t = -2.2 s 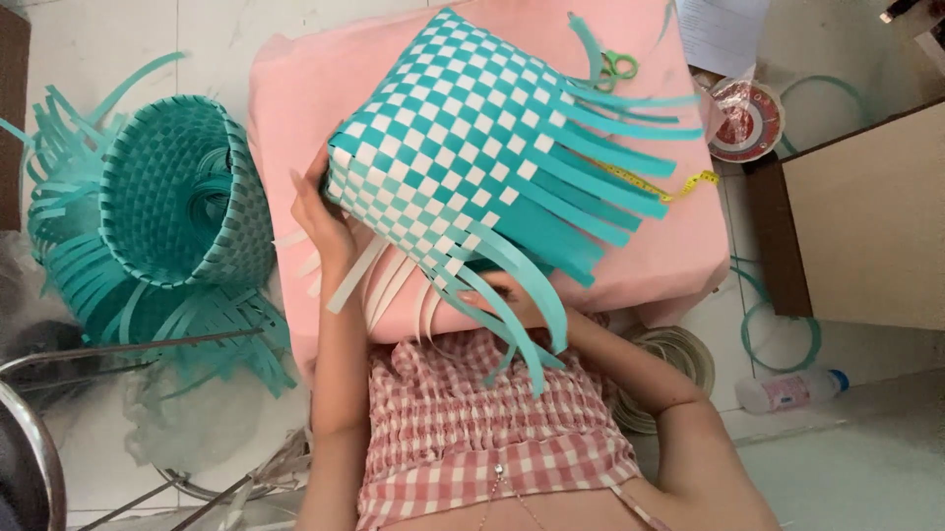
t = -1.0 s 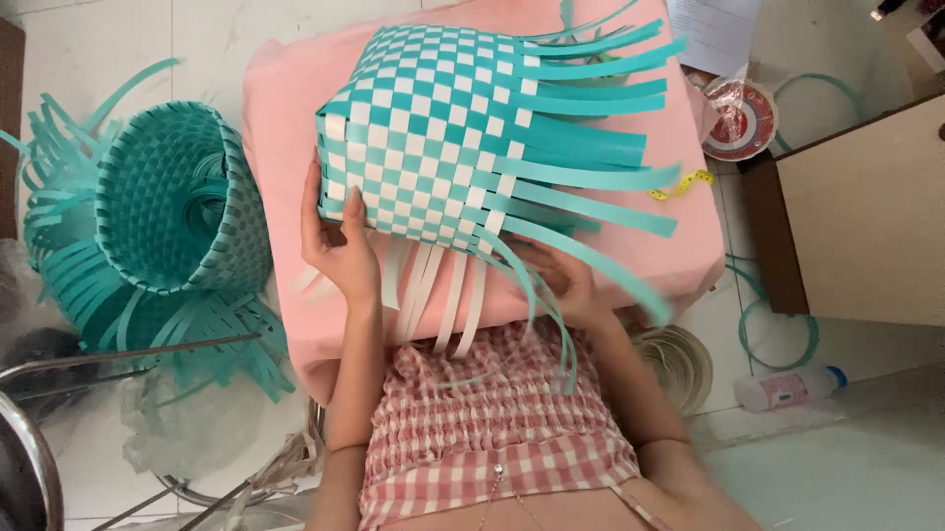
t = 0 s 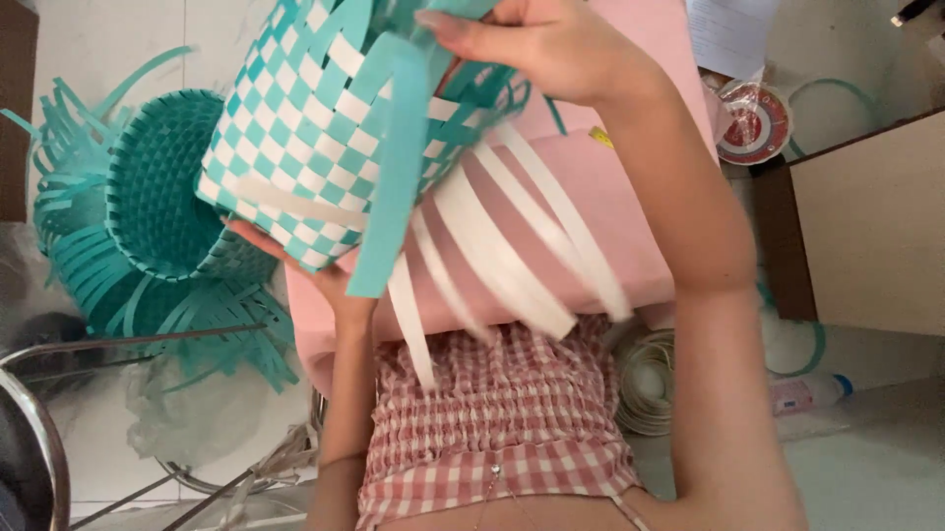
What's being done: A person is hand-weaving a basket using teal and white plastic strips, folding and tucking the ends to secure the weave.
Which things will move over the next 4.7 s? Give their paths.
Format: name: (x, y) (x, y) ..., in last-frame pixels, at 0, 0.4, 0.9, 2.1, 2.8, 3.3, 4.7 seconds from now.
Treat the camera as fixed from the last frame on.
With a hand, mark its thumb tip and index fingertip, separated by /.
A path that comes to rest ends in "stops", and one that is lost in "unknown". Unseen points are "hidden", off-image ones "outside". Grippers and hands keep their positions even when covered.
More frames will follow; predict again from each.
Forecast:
teal and white checkered woven basket: (337, 130) (400, 117) (416, 156) (403, 142) (351, 24) (339, 25) (370, 50)
left hand: (400, 239)/(244, 232) (427, 254)/(328, 246) (350, 246)/(343, 218) (311, 176)/(264, 95) (402, 98)/(243, 49) (365, 115)/(256, 74) (324, 155)/(274, 94)
right hand: (444, 33)/(439, 66) (533, 18)/(514, 7) (571, 61)/(579, 33) (481, 236)/(532, 122) (489, 48)/outside (410, 76)/(391, 9) outside

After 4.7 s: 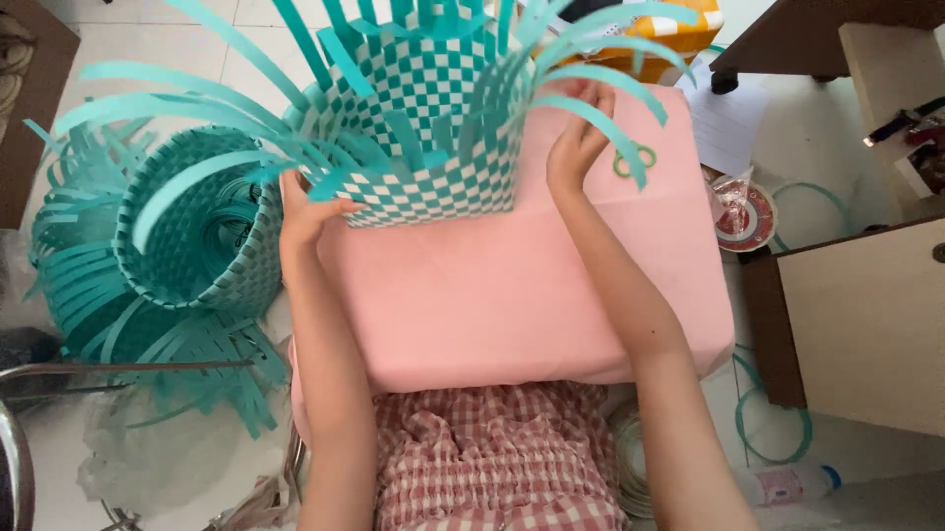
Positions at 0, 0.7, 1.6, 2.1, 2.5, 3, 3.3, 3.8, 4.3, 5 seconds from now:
teal and white checkered woven basket: (411, 125) (447, 132) (478, 130) (508, 123) (541, 123) (539, 156) (524, 154) (511, 147) stops
left hand: (355, 208)/(319, 151) (433, 211)/(347, 126) (451, 209)/(413, 137) (528, 219)/(454, 136) (588, 176)/(503, 98) (570, 149)/(523, 74) (546, 158)/(544, 87) (532, 112)/(542, 115) (530, 112)/(561, 129) (538, 135)/(560, 130)
right hand: (585, 98)/(574, 84) (582, 146)/(594, 115) (575, 155)/(559, 150) (605, 149)/(598, 139) (633, 157)/(638, 140) (565, 106)/(584, 111) (533, 130)/(550, 125) (550, 153)/(551, 140) (545, 114)/(563, 156) (593, 104)/(579, 175)

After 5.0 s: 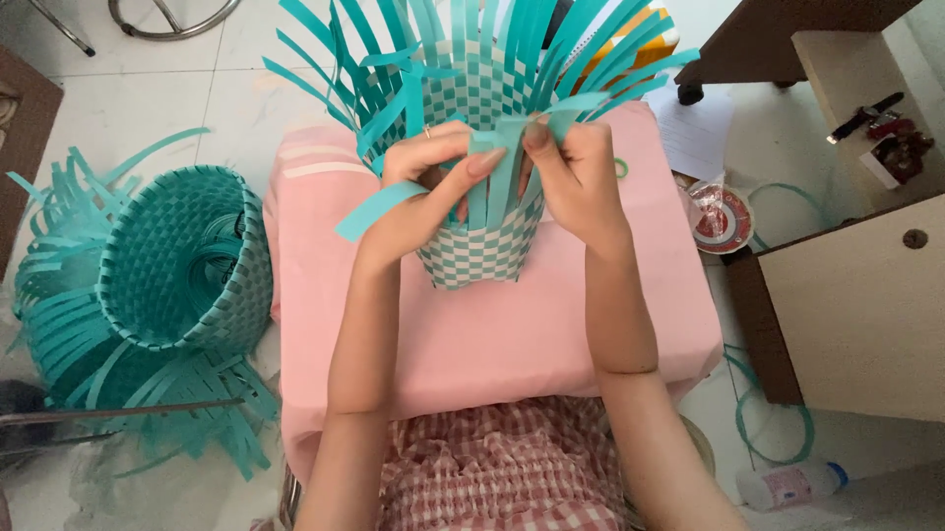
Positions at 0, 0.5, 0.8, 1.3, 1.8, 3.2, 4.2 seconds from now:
teal and white checkered woven basket: (467, 162) (458, 159) (470, 165) (471, 170) (502, 151) (519, 154) (474, 205)
left hand: (485, 151)/(504, 145) (491, 169)/(493, 156) (489, 281)/(482, 188) (496, 288)/(440, 283) (533, 246)/(476, 236) (549, 240)/(488, 226) (522, 299)/(561, 213)
right hand: (531, 121)/(529, 186) (547, 164)/(565, 106) (552, 285)/(552, 259) (534, 134)/(513, 124) (522, 253)/(485, 245) (523, 260)/(506, 247) (636, 284)/(618, 255)

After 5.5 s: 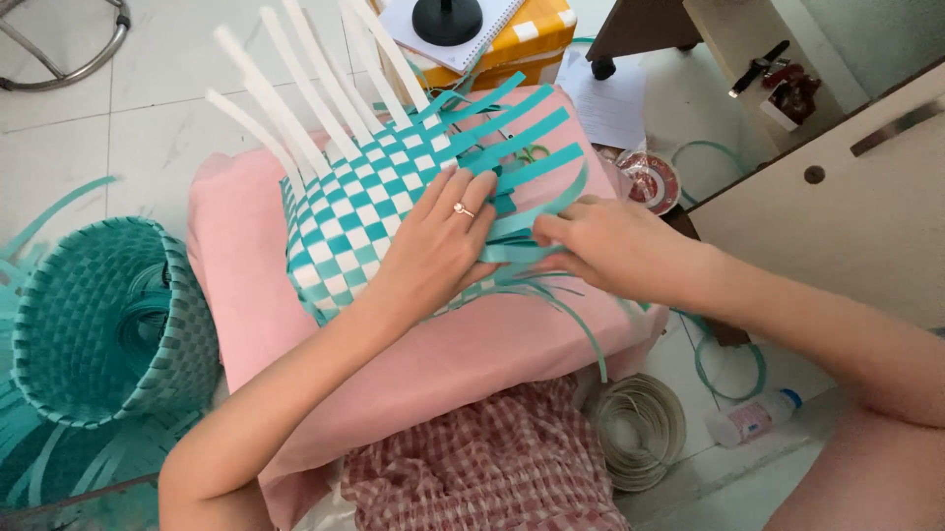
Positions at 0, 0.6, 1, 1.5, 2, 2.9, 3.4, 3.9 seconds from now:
teal and white checkered woven basket: (391, 218) (385, 220) (360, 231) (353, 241) (317, 238) (236, 279) (288, 261) (319, 307)
left hand: (496, 262)/(485, 208) (496, 261)/(474, 246) (463, 284)/(447, 272) (454, 297)/(439, 288) (426, 274)/(410, 267) (272, 351)/(263, 368) (387, 310)/(389, 298) (429, 376)/(415, 359)
right hand: (543, 271)/(546, 241) (548, 251)/(543, 242) (527, 269)/(567, 283) (532, 285)/(581, 295) (519, 261)/(491, 250) (383, 419)/(332, 389) (471, 335)/(431, 316) (473, 375)/(497, 376)

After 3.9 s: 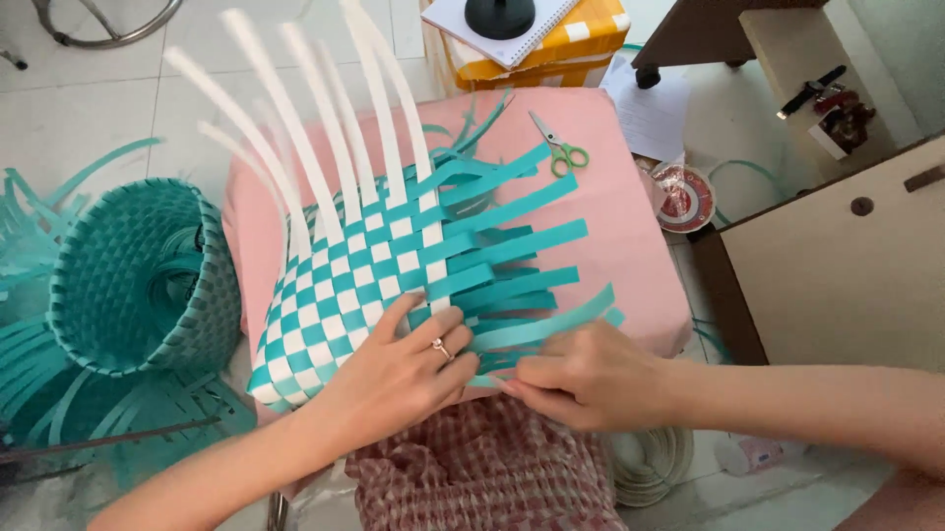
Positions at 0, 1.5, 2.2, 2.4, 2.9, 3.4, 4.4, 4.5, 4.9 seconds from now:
teal and white checkered woven basket: (369, 295) (369, 311) (372, 317) (372, 318) (367, 309) (365, 325) (339, 263) stops
left hand: (471, 378)/(460, 359) (458, 409)/(474, 365) (460, 416)/(486, 364) (458, 414)/(475, 368) (478, 396)/(473, 353) (459, 416)/(463, 379) (457, 300)/(473, 256) (463, 292)/(460, 256) (450, 261)/(443, 263)
right hand: (518, 384)/(543, 388) (520, 451)/(564, 452) (525, 447)/(573, 453) (529, 443)/(578, 453) (526, 432)/(574, 433) (539, 448)/(586, 454) (617, 281)/(612, 266) (617, 260)/(618, 248) (638, 220)/(635, 213)

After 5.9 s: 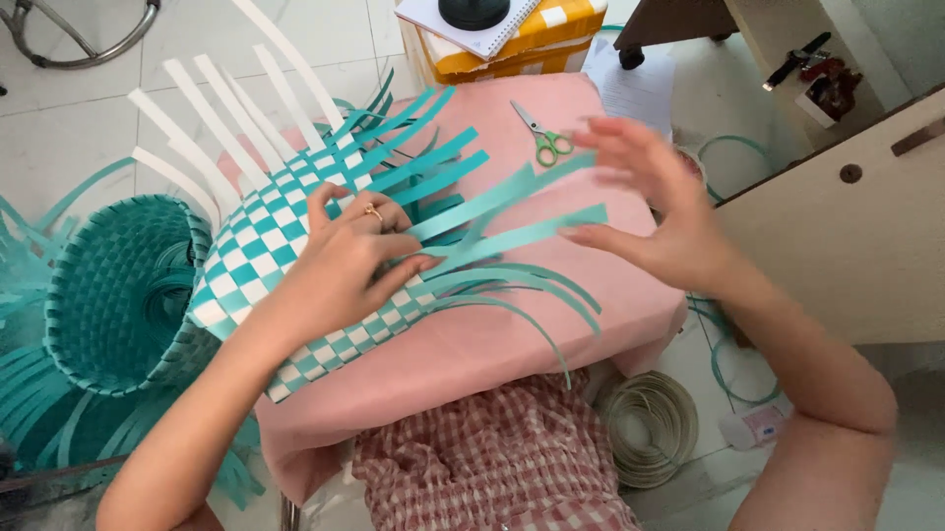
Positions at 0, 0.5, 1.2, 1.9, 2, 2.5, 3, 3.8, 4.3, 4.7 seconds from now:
teal and white checkered woven basket: (310, 265) (322, 270) (328, 292) (329, 317) (327, 317) (345, 323) (338, 297) (336, 291) (340, 290) (354, 285)
left hand: (425, 262)/(415, 265) (442, 294)/(425, 289) (444, 342)/(428, 327) (437, 395)/(448, 349) (430, 396)/(445, 351) (438, 408)/(457, 362) (398, 330)/(399, 330) (305, 259)/(401, 219) (454, 372)/(463, 316) (454, 360)/(482, 283)
right hand: (577, 241)/(595, 129) (486, 259)/(486, 229) (535, 333)/(496, 312) (492, 413)/(527, 409) (491, 416)/(536, 410) (528, 430)/(580, 427) (499, 363)/(543, 371) (501, 363)/(532, 374) (481, 370)/(513, 390) (478, 377)/(508, 388)

